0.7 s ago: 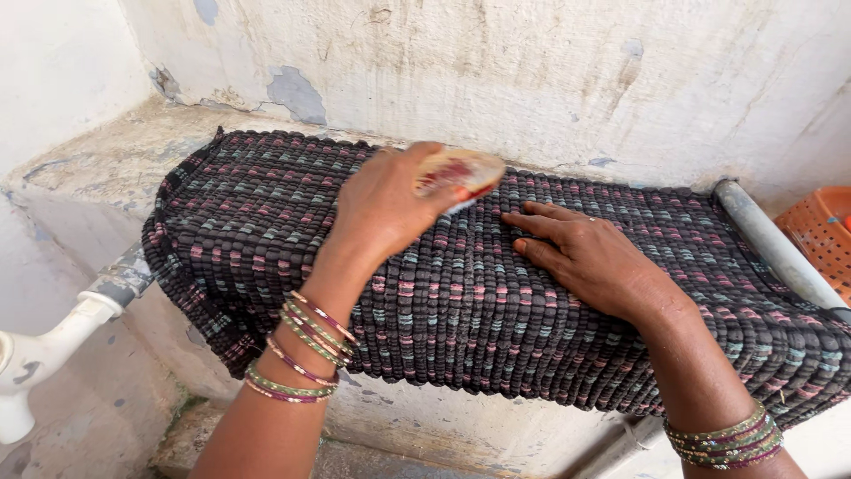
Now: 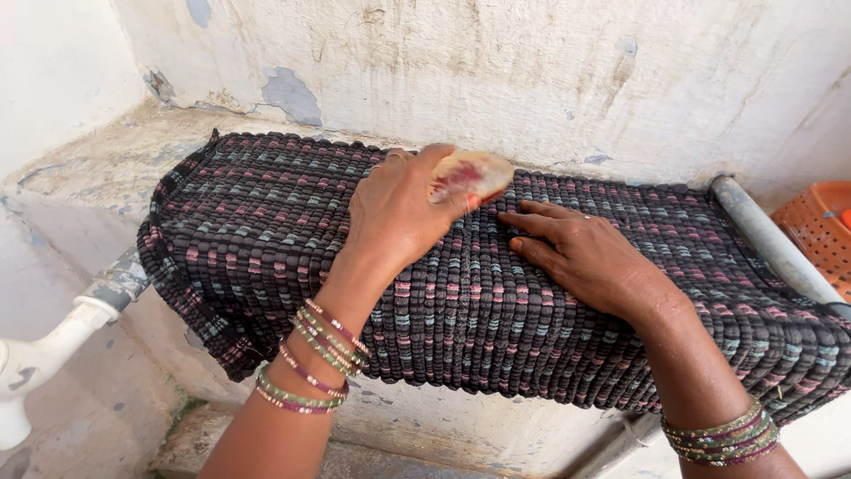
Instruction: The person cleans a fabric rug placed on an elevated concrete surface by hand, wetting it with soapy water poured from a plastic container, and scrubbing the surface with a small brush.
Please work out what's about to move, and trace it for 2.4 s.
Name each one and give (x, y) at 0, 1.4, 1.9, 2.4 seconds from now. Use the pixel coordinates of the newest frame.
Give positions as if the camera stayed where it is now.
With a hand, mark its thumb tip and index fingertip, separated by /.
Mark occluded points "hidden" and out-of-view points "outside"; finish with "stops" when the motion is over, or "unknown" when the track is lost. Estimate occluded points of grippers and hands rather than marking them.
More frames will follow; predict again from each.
small scrubbing brush: (465, 178) (233, 145) (392, 151) (369, 159)
left hand: (471, 196)/(442, 152) (250, 156)/(203, 139) (403, 154)/(384, 145) (386, 179)/(350, 136)

